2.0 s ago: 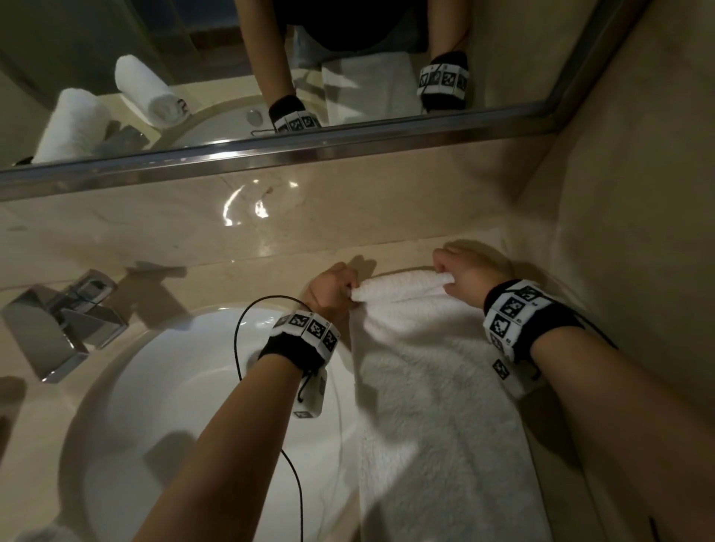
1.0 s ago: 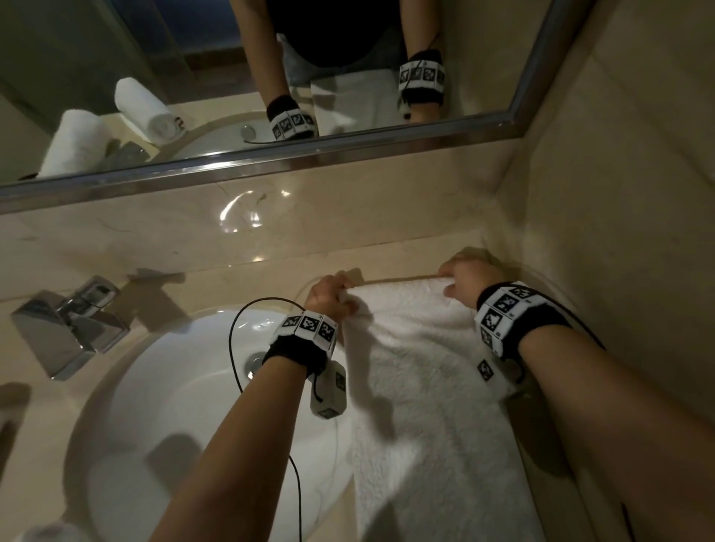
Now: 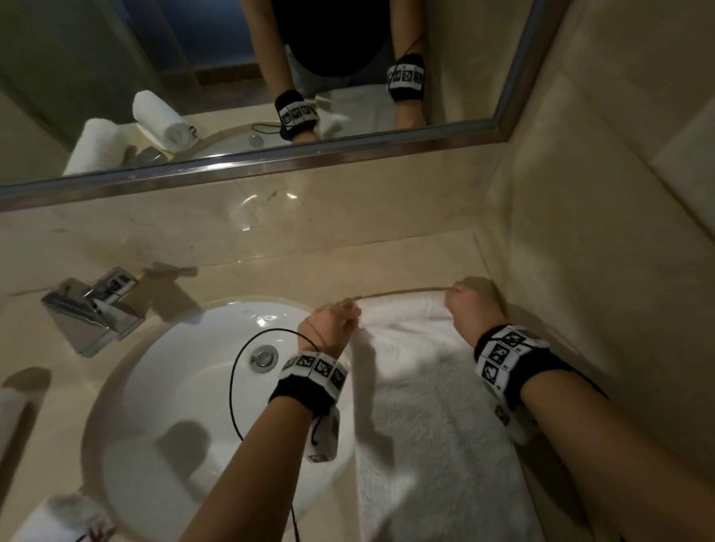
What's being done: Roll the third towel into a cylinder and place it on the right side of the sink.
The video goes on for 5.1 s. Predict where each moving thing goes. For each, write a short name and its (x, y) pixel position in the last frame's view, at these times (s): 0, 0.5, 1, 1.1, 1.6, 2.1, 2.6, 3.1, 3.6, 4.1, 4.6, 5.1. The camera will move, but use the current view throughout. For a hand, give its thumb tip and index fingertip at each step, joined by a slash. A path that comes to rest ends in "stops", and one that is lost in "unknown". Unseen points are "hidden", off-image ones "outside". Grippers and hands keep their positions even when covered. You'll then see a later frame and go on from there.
white towel with red logo: (430, 408) (431, 413) (433, 406) (433, 412) (441, 429) (441, 428) (437, 433) (442, 455) (446, 462) (443, 457) (445, 464) (450, 470)
left hand: (358, 312)/(360, 307) (351, 319)/(347, 297) (357, 304)/(349, 288) (361, 313)/(354, 293) (358, 324)/(360, 313) (363, 328)/(365, 314) (369, 343)/(369, 321) (364, 346)/(375, 340) (368, 369)/(372, 337) (360, 347)/(358, 345) (361, 379)/(359, 361) (370, 377)/(366, 358)
right hand: (470, 314)/(459, 318) (444, 297)/(435, 289) (458, 293)/(444, 280) (460, 300)/(446, 292) (464, 332)/(454, 313) (466, 308)/(450, 291) (464, 317)/(455, 305) (466, 349)/(453, 329) (475, 368)/(462, 347) (472, 331)/(459, 321) (474, 346)/(459, 331) (481, 358)/(480, 325)

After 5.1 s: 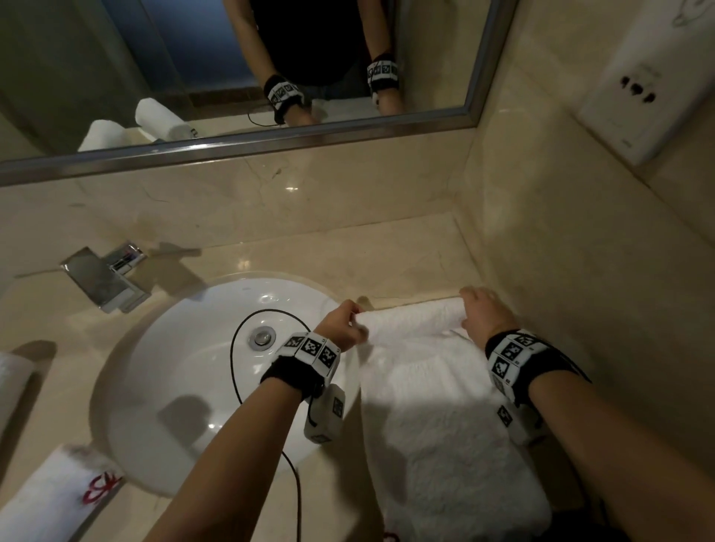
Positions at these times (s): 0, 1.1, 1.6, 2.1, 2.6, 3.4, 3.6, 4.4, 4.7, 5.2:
white towel with red logo: (440, 411) (435, 399) (433, 409) (435, 406) (432, 400) (430, 391) (429, 395) (432, 398) (433, 396) (431, 403)
left hand: (366, 332)/(361, 318) (371, 312)/(367, 290) (364, 318)/(370, 293) (362, 322)/(364, 300) (363, 312)/(358, 294) (358, 312)/(356, 288) (358, 312)/(357, 290) (362, 311)/(346, 283) (359, 314)/(347, 291) (362, 331)/(346, 310)
right hand: (464, 313)/(462, 286) (455, 315)/(459, 292) (472, 344)/(478, 315) (466, 299)/(455, 291) (451, 311)/(448, 290) (472, 332)/(459, 310) (472, 342)/(457, 321) (458, 287)/(448, 263) (454, 293)/(449, 283) (462, 299)/(453, 292)

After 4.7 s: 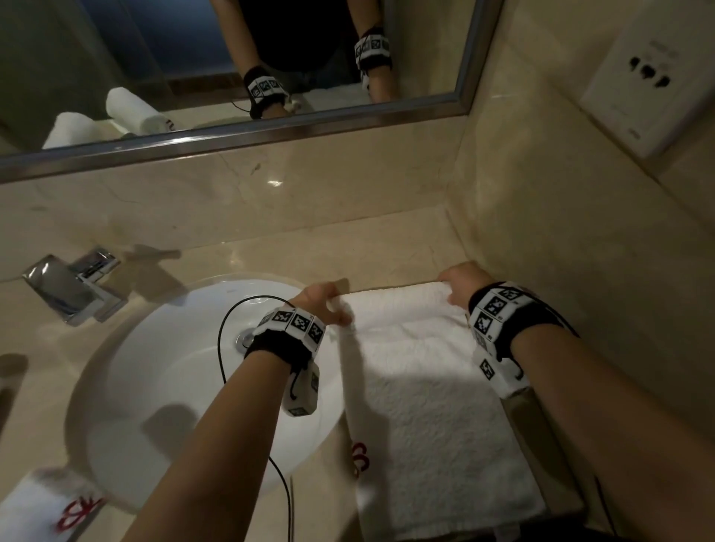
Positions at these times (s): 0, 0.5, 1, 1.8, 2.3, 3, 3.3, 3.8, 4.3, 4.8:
white towel with red logo: (427, 400) (426, 408) (424, 416) (428, 418) (428, 417) (429, 431) (433, 432) (441, 431) (436, 434) (434, 438)
left hand: (349, 317)/(336, 293) (352, 335)/(335, 312) (354, 332)/(341, 318) (352, 349)/(340, 328) (352, 362)/(345, 338) (373, 382)/(362, 352) (388, 371)/(370, 351) (375, 381)/(405, 341) (389, 406)/(393, 355) (381, 404)/(389, 355)
right hand: (448, 292)/(442, 281) (455, 299)/(446, 290) (473, 339)/(453, 326) (465, 336)/(464, 335) (461, 327)/(448, 310) (487, 378)/(475, 363) (471, 376)/(470, 362) (505, 365)/(495, 358) (482, 368)/(495, 379) (508, 368)/(498, 382)

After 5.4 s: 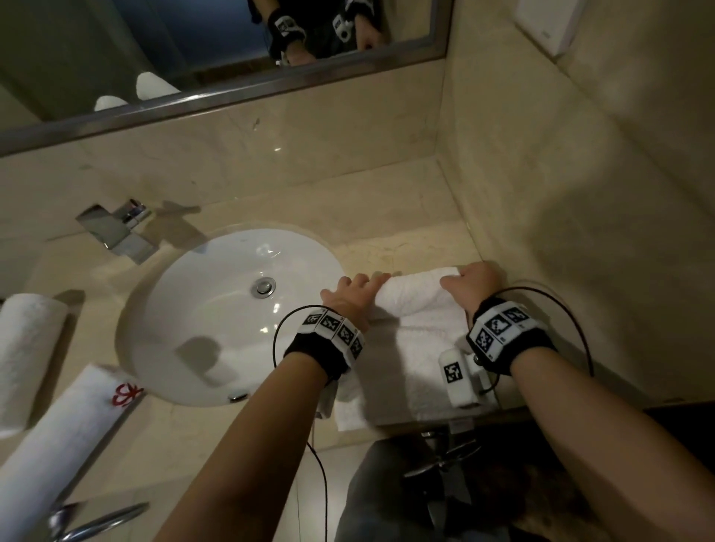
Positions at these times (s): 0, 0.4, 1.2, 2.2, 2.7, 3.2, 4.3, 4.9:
white towel with red logo: (409, 342) (402, 337) (399, 334) (414, 321) (412, 320) (411, 325) (410, 340) (415, 352)
left hand: (363, 321)/(387, 274) (353, 309)/(322, 290) (340, 303)/(328, 262) (364, 311)/(337, 290) (376, 279)/(353, 244) (360, 293)/(365, 265) (376, 351)/(400, 297) (365, 351)/(363, 314)
right hand: (445, 281)/(459, 285) (457, 283)/(465, 291) (457, 270)/(445, 255) (417, 278)/(429, 255) (420, 284)/(428, 260) (439, 307)/(436, 302) (437, 323)/(444, 301) (448, 314)/(431, 295)

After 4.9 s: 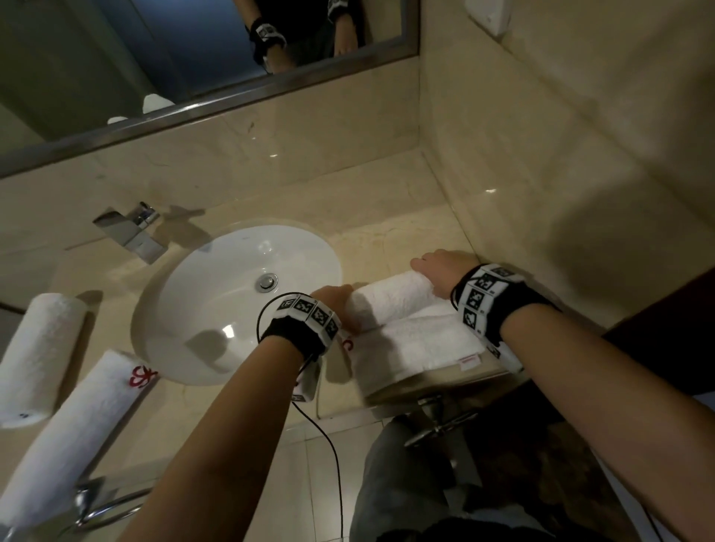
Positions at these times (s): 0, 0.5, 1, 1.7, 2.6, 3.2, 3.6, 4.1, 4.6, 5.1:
white towel with red logo: (407, 324) (403, 324) (408, 329) (418, 341) (405, 312) (404, 327) (406, 329) (391, 327) (394, 321) (368, 328)
left hand: (359, 325)/(358, 293) (354, 324)/(356, 299) (359, 359)/(361, 298) (366, 346)/(365, 317) (354, 318)/(350, 291) (359, 336)/(350, 335) (364, 347)/(361, 306) (375, 366)/(365, 312) (386, 355)/(374, 308) (339, 366)/(309, 334)
right hand: (435, 285)/(418, 270) (436, 298)/(423, 269) (458, 323)/(428, 274) (459, 310)/(445, 295) (441, 305)/(439, 279) (456, 344)/(445, 308) (446, 340)/(436, 291) (416, 330)/(400, 296) (416, 283)/(411, 291) (410, 300)/(428, 295)

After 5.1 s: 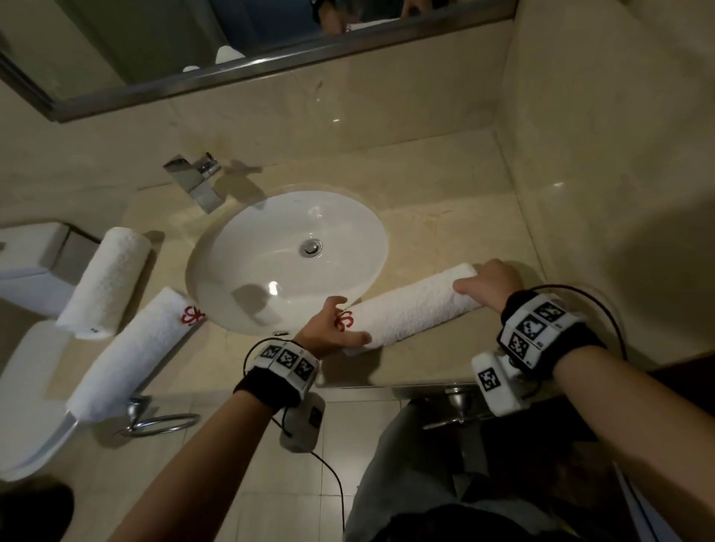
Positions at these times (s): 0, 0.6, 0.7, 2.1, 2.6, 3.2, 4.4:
white towel with red logo: (408, 307) (400, 303) (399, 303) (399, 272) (424, 174) (439, 135) (439, 129)
left hand: (374, 339)/(349, 303) (346, 340)/(335, 294) (350, 348)/(335, 299) (345, 303)/(342, 277) (380, 187)/(374, 189) (401, 151)/(387, 148) (368, 151)/(365, 154)
right hand: (456, 287)/(476, 285) (454, 296)/(463, 295) (454, 293)/(466, 291) (461, 280)/(456, 254) (474, 173)/(471, 165) (479, 140)/(492, 130) (470, 150)/(474, 143)

